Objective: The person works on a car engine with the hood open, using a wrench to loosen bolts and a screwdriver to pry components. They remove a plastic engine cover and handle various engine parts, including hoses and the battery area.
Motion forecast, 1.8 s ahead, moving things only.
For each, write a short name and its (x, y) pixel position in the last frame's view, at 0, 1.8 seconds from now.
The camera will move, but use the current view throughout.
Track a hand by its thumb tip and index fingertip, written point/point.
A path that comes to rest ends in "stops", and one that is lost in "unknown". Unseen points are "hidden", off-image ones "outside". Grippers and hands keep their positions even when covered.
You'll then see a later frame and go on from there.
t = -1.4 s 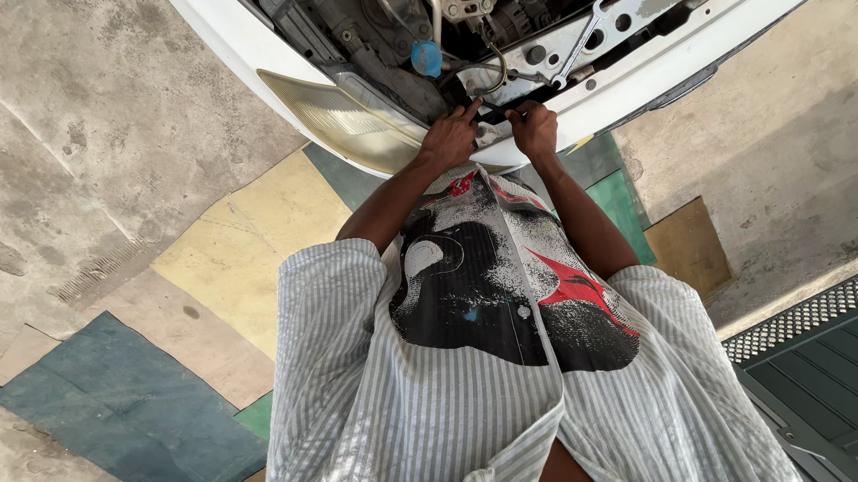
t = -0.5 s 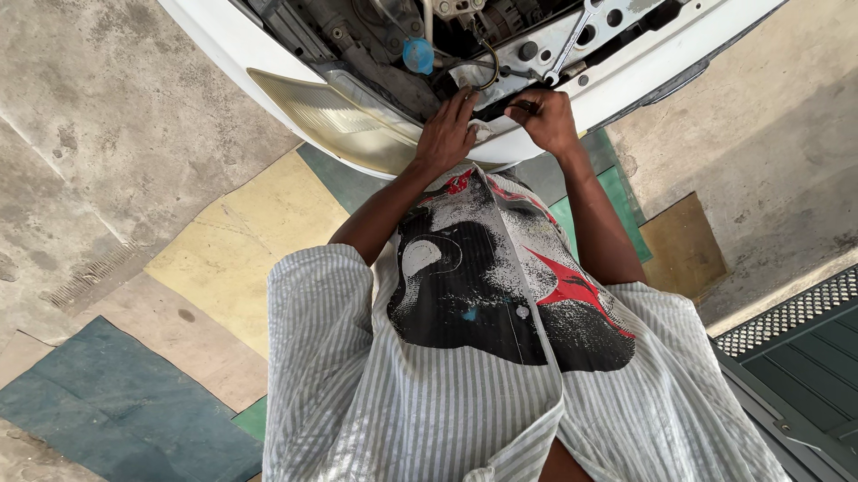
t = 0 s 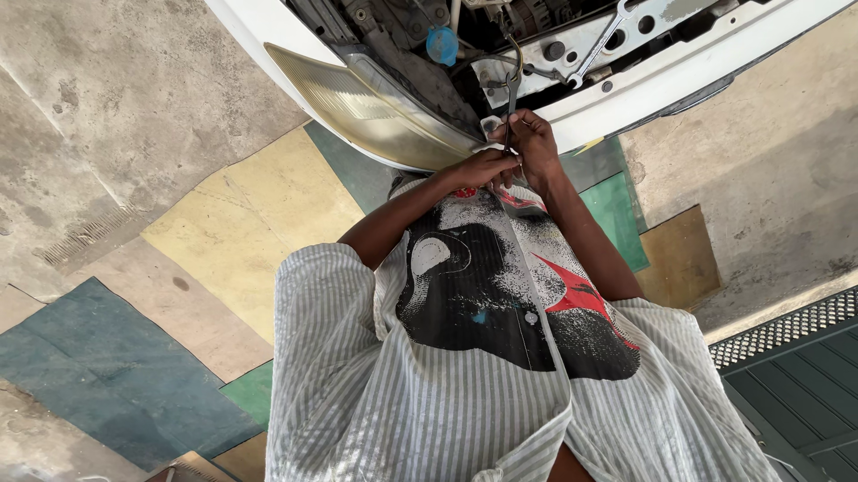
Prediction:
left hand: (517, 159)/(515, 177) (368, 83)/(362, 81)

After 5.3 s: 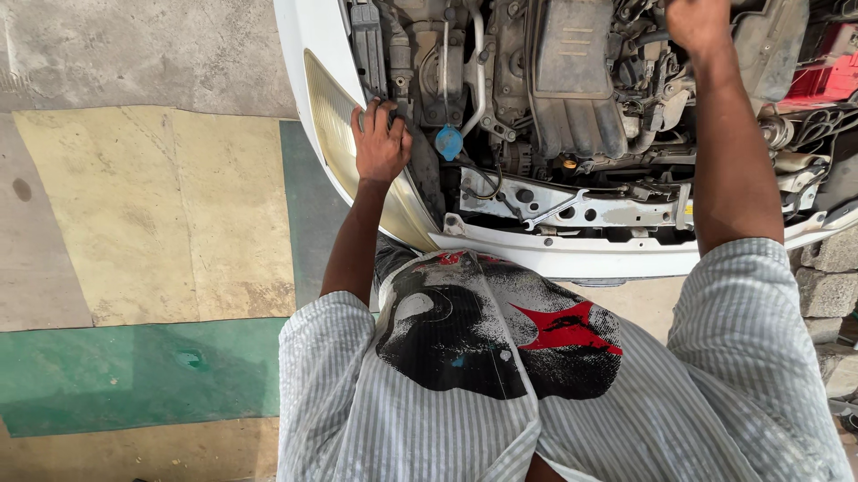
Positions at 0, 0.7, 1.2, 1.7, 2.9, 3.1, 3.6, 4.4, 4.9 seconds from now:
long silver ring wrench: hidden (494, 90) (484, 95) (485, 95) (481, 89) (491, 92) (484, 91) (476, 186) (516, 236)
left hand: (402, 131)/(398, 126) (396, 125)/(393, 122) (392, 127)/(390, 122) (390, 126)/(387, 121) (387, 127)/(385, 122) (387, 127)/(385, 122) (386, 125)/(384, 122) (395, 119)/(392, 118) (466, 143)/(467, 130)
right hand: outside (492, 94)/(486, 96) (483, 101)/(477, 108) (483, 103)/(475, 115) (478, 106)/(471, 113) (488, 105)/(485, 114) (480, 101)/(481, 118) (475, 203)/(475, 218) (522, 252)/(522, 266)

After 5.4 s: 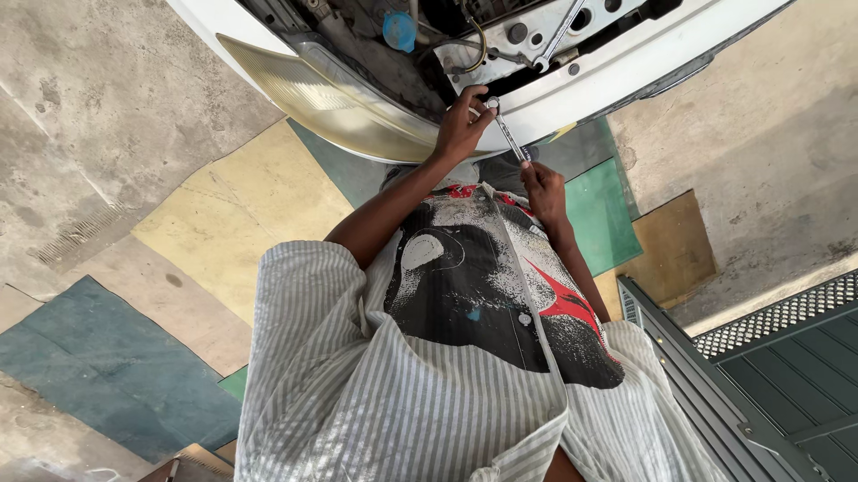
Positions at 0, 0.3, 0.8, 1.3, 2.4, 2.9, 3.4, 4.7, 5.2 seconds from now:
long silver ring wrench: (512, 142) (535, 149) (585, 145) (662, 79) (745, 1) outside outside outside outside
left hand: (490, 113)/(483, 96) (509, 110)/(507, 115) (555, 112)/(544, 134) (603, 58)/(600, 81) (669, 36)/(669, 63) (686, 14)/(692, 40) (701, 9)/(700, 35) outside (623, 1)/outside
right hand: (523, 162)/(525, 182) (549, 164)/(551, 183) (611, 152)/(621, 164) (740, 83)/(738, 70) outside outside outside outside outside

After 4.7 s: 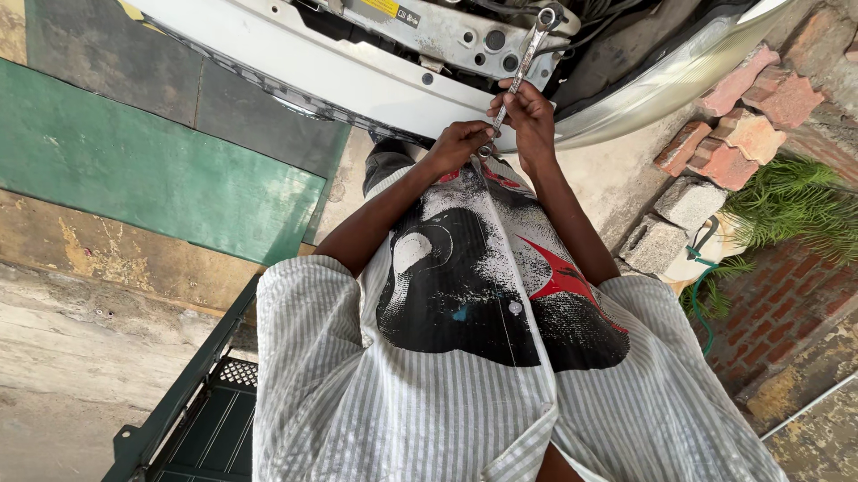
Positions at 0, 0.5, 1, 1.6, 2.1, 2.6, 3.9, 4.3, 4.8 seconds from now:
long silver ring wrench: (519, 78) (487, 83) (435, 103) (450, 65) (453, 53) outside outside outside outside
left hand: (492, 132)/(497, 134) (440, 84)/(448, 78) (418, 41)/(425, 58) (414, 5)/(433, 11) outside outside outside outside outside
right hand: (507, 93)/(501, 84) (495, 104)/(484, 100) (435, 127)/(429, 120) (455, 85)/(446, 88) (457, 71)/(436, 80) (432, 44)/(443, 19) outside outside outside

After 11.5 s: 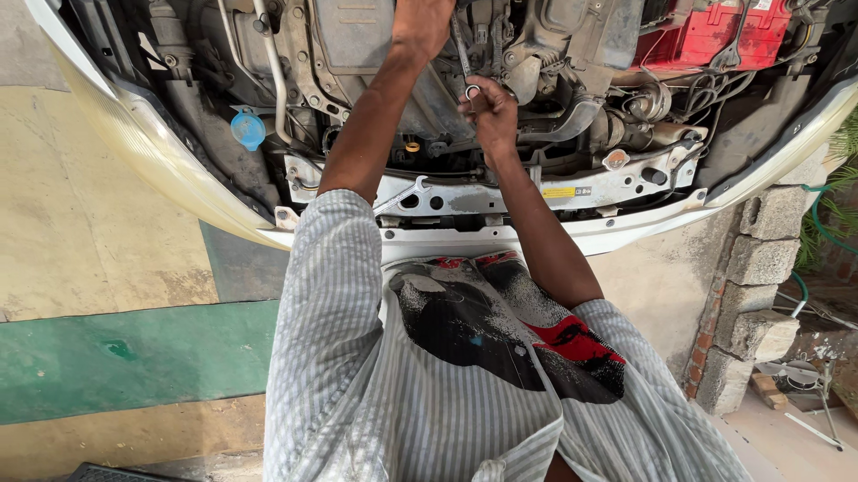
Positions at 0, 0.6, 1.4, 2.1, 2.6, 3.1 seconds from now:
long silver ring wrench: (461, 48) (524, 112) (547, 96) (529, 113) (505, 109) (530, 98)
left hand: (437, 19)/(441, 4) (504, 90)/(529, 70) (504, 94)/(522, 51) (493, 74)/(527, 62) (488, 83)/(518, 59) (492, 71)/(522, 53)
right hand: (472, 90)/(466, 83) (519, 161)/(518, 154) (565, 134)/(571, 131) (535, 145)/(543, 138) (490, 150)/(504, 140) (537, 134)/(544, 127)

